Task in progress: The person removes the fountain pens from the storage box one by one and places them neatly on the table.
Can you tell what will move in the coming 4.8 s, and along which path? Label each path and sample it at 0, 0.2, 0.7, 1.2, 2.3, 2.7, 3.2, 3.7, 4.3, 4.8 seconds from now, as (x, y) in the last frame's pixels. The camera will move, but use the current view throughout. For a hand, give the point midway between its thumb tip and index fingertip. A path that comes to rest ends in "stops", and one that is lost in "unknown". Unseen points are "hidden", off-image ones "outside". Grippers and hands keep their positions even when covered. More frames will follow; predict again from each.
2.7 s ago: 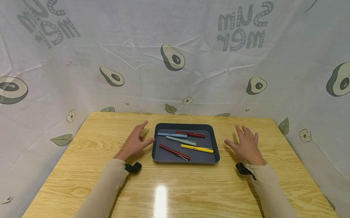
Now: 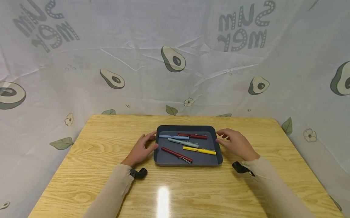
right hand: (220, 137) (219, 135) (208, 139) (201, 139) (198, 149) (197, 151) (197, 151) (197, 151) (197, 151) (199, 148)

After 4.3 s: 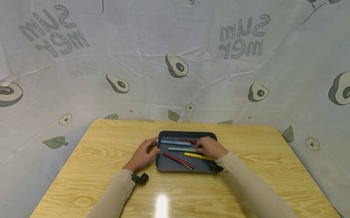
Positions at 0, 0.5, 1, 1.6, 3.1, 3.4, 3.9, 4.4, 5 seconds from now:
pale green fountain pen: (184, 150) (186, 147) (188, 142) (187, 140) (197, 141) (201, 141) (203, 138) (206, 138) (210, 138)
right hand: (198, 151) (200, 148) (202, 144) (202, 141) (213, 144) (217, 143) (219, 140) (221, 139) (225, 139)

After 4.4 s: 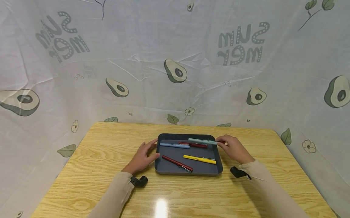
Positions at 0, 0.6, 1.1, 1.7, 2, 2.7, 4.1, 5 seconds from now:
pale green fountain pen: (205, 141) (209, 141) (213, 141) (217, 144) (220, 143) (225, 142) (230, 143) (234, 145)
right hand: (220, 143) (224, 143) (228, 143) (232, 143) (235, 143) (240, 142) (246, 142) (250, 144)

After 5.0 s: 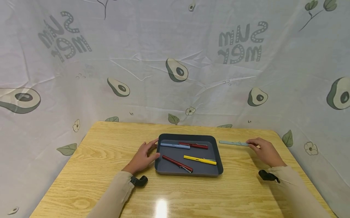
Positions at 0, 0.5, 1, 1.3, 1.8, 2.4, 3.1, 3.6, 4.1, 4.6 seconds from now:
right hand: (251, 144) (249, 145) (247, 148) (248, 149) (248, 150) (241, 145) (229, 143) (226, 142) (224, 144) (222, 145)

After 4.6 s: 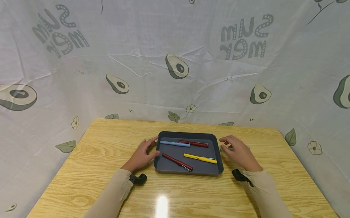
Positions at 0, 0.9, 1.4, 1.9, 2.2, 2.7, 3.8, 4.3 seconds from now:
right hand: (223, 143) (220, 144) (210, 140) (196, 152) (190, 162) (191, 167) (191, 164) (191, 163)

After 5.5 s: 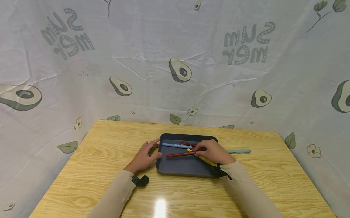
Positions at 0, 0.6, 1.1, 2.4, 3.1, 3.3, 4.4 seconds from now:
red fountain pen: (183, 154) (193, 148) (201, 144) (221, 141) (231, 142) (232, 142) (234, 145)
right hand: (198, 153) (210, 150) (218, 146) (236, 144) (245, 144) stops

